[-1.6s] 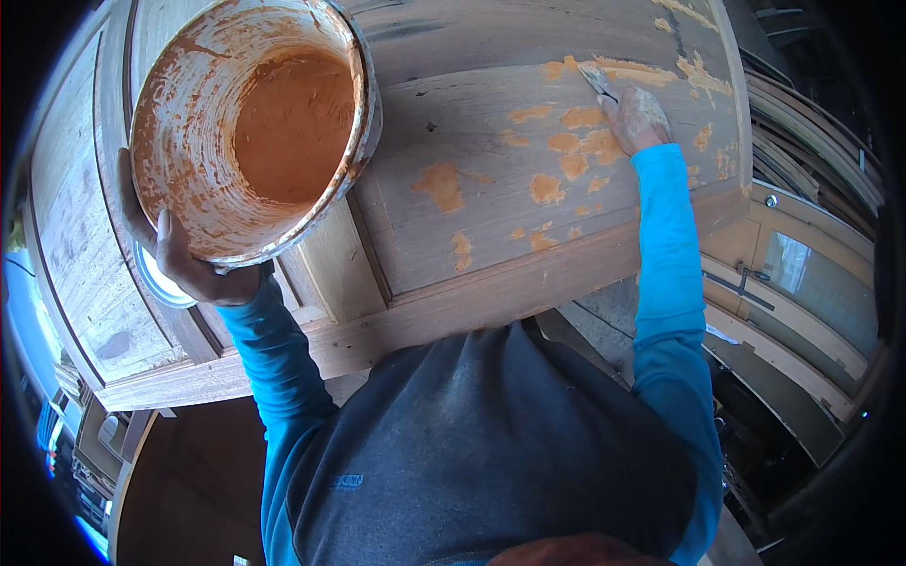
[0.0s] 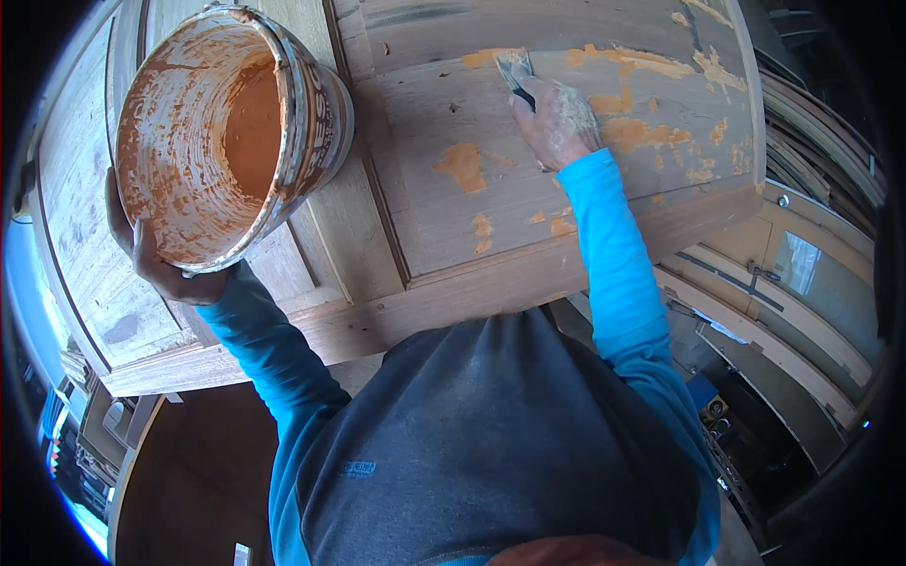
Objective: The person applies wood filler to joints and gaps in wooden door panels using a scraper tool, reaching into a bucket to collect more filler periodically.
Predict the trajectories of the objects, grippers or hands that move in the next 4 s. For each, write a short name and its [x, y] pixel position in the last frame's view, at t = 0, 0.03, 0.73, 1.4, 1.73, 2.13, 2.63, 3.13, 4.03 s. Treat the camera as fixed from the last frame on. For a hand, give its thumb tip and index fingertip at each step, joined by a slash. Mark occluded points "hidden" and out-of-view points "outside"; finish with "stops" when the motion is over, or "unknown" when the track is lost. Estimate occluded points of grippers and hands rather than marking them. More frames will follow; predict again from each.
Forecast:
white bucket of orange wood filler: [235, 137] [236, 137] [238, 140] [235, 143] [230, 148] [223, 160] [219, 188] [242, 185] [235, 106]
metal scraper with wooden handle: [522, 88] [525, 94] [582, 79] [596, 71] [555, 106] [557, 122] [513, 143] [607, 252] [570, 308]
left hand: [155, 243]/[134, 208] [157, 244]/[138, 207] [158, 248]/[146, 208] [170, 222]/[138, 209] [136, 227]/[122, 171] [137, 218]/[120, 168] [136, 189]/[126, 127] [137, 194]/[120, 136] [108, 140]/[105, 93]
right hand: [517, 98]/[524, 78] [520, 99]/[526, 78] [574, 91]/[577, 69] [584, 90]/[590, 69] [553, 114]/[559, 91] [545, 117]/[539, 91] [514, 144]/[497, 140] [597, 266]/[607, 238] [566, 321]/[568, 308]

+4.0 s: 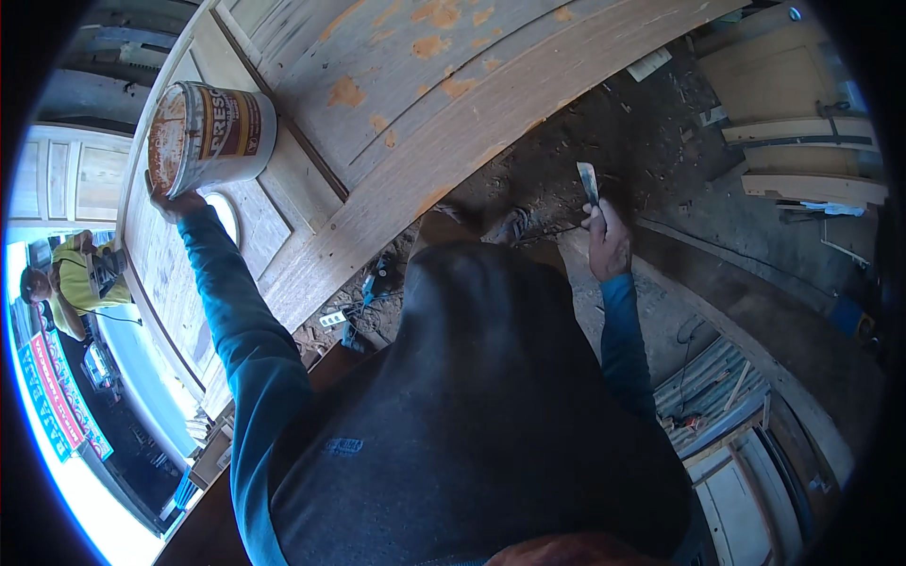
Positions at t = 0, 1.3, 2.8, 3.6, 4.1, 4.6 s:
white bucket of orange wood filler: [211, 136] [189, 151] stops
metal scraper with wooden handle: [592, 195] [389, 75] [346, 57] [337, 60] [358, 61] [366, 43]
left hand: [155, 184]/[149, 166] [218, 185]/[216, 173] [237, 185]/[230, 179] [234, 189]/[232, 180] [241, 195]/[244, 185] [194, 209]/[204, 186]
right hand: [592, 211]/[594, 199] [394, 87]/[396, 85] [357, 69]/[358, 55] [345, 66]/[347, 54] [362, 68]/[366, 56] [364, 51]/[367, 33]

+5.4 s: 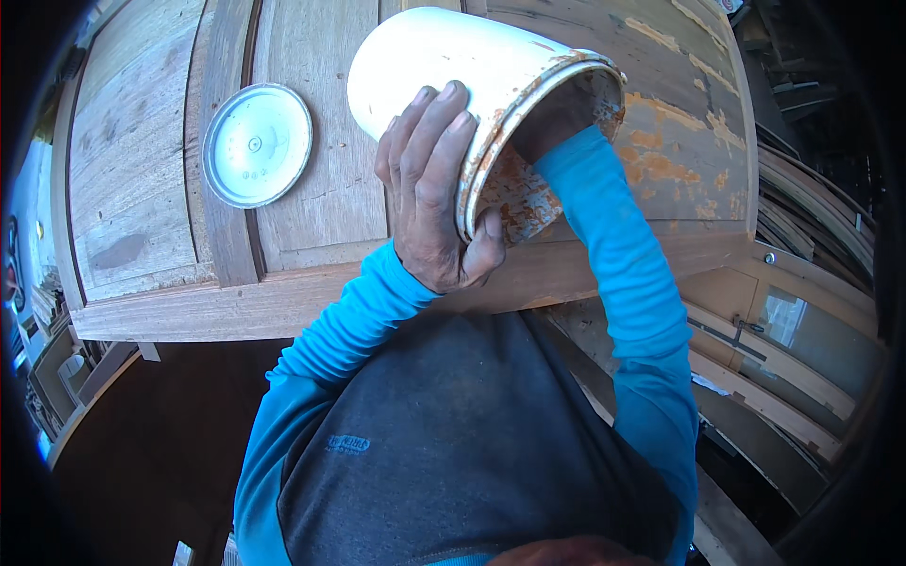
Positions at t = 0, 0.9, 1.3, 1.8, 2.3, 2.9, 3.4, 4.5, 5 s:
white bucket of orange wood filler: [481, 110] [392, 72] [351, 65] [358, 75] [360, 76] [359, 76] [360, 73] [355, 63] [355, 67]
metal scraper with wooden handle: hidden [630, 125] [578, 107] [549, 100] [513, 113] [508, 100] [546, 99] [542, 91] [577, 110]
left hand: [493, 207]/[460, 111] [304, 120]/[257, 59] [259, 95]/[231, 47] [262, 95]/[238, 46] [262, 97]/[234, 47] [262, 93]/[238, 45] stops
right hand: [496, 103]/[496, 73] [648, 133]/[613, 142] [584, 119]/[577, 109] [553, 120]/[555, 108] [514, 126]/[520, 115] [508, 113]/[517, 109] [542, 113]/[549, 106] [546, 110]/[554, 107] [576, 116]/[584, 109]

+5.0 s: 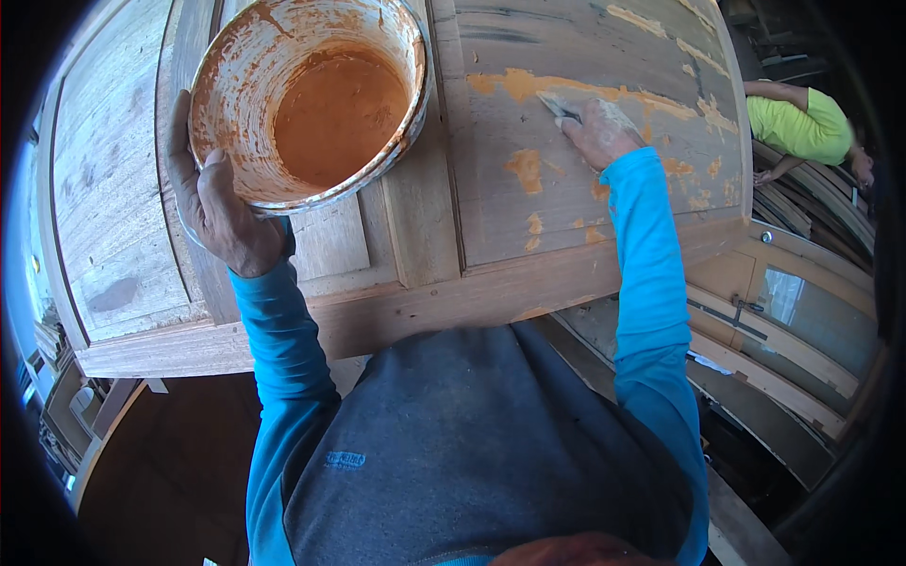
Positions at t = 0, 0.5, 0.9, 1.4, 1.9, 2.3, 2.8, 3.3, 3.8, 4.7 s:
white bucket of orange wood filler: [311, 103] [311, 105] [314, 108] [314, 116] [312, 111] [310, 102] [328, 100] [334, 121] stops
metal scraper with wooden handle: [561, 110] [560, 111] [538, 74] [490, 108] [531, 87] [532, 143] [609, 291] [589, 303] [563, 333] [596, 310]
left hand: [213, 148]/[191, 97] [212, 147]/[193, 92] [210, 147]/[199, 91] [211, 144]/[197, 99] [216, 150]/[182, 96] [213, 148]/[183, 93] [201, 137]/[184, 82] [320, 241]/[196, 127] [395, 214]/[345, 129] [364, 246]/[345, 164]
right hand: [559, 118]/[568, 109] [557, 132]/[562, 121] [534, 94]/[542, 91] [490, 128]/[498, 119] [517, 95]/[517, 85] [528, 140]/[526, 124] [614, 294]/[606, 274] [581, 311]/[603, 294] [557, 339]/[563, 327] [594, 319]/[591, 316]

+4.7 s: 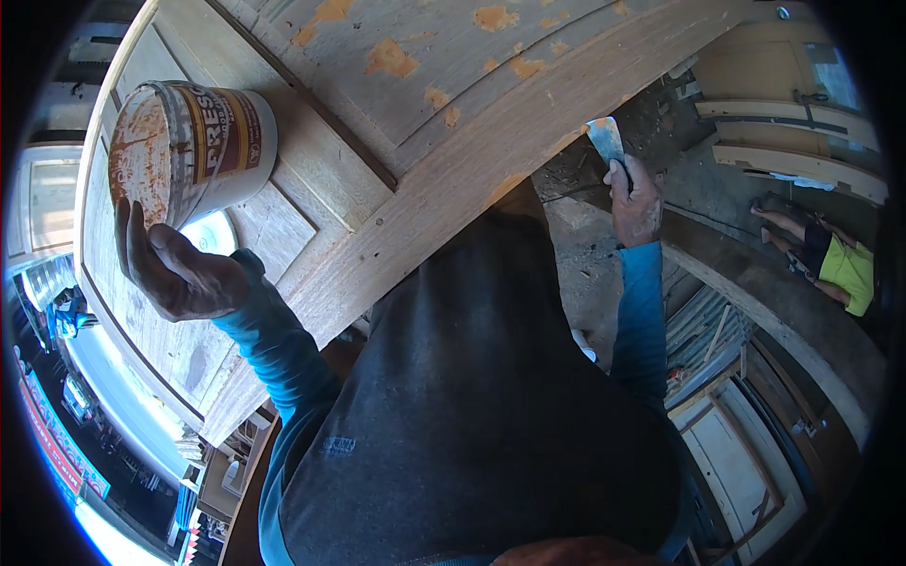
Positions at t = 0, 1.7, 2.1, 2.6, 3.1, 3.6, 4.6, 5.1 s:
white bucket of orange wood filler: [193, 151] [193, 151] [193, 151] [193, 151] [193, 151] [193, 151] [193, 151] [218, 159]
metal scraper with wooden handle: [612, 151] [407, 50] [379, 34] [391, 46] [384, 32] [347, 69] [405, 41] [211, 80]
left hand: [148, 239]/[126, 209] [153, 230]/[134, 208] [152, 232]/[132, 207] [154, 233]/[132, 208] [152, 228]/[132, 204] [150, 228]/[130, 204] [149, 233]/[125, 223] [172, 236]/[123, 240]
right hand: [613, 162]/[611, 161] [426, 63]/[405, 37] [411, 54]/[387, 29] [400, 57]/[398, 37] [400, 51]/[393, 32] [375, 84]/[364, 67] [424, 44]/[418, 30] [218, 89]/[188, 74]

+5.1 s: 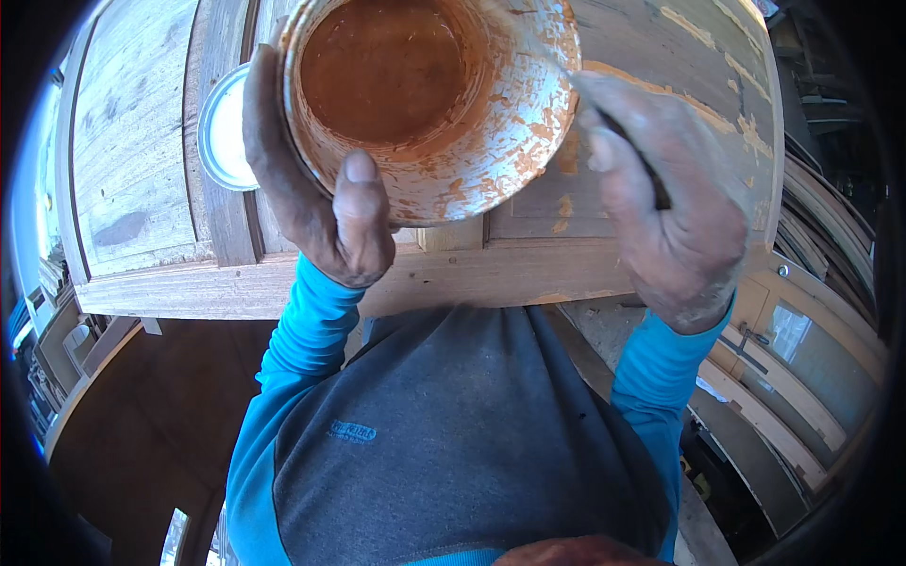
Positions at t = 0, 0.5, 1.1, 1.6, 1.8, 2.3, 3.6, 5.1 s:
white bucket of orange wood filler: [428, 102] [458, 108] [441, 118] [366, 60] [342, 54] [347, 72] [343, 55] [317, 53]
metal scraper with wooden handle: [609, 125] [564, 131] [520, 139] [534, 162] [575, 158] [579, 146] [637, 169] [632, 172]
left hand: [356, 152]/[248, 62] [461, 221]/[430, 155] [391, 201]/[283, 100] [273, 122]/[223, 49] [258, 92]/[219, 57] [249, 93]/[225, 48] [248, 90]/[232, 45] [380, 176]/[349, 152]
right hand: [600, 136]/[593, 73] [488, 106]/[477, 76] [547, 173]/[542, 154] [551, 184]/[538, 182] [585, 169]/[574, 162] [583, 173]/[585, 143] [650, 192]/[647, 173] [637, 191]/[637, 174]

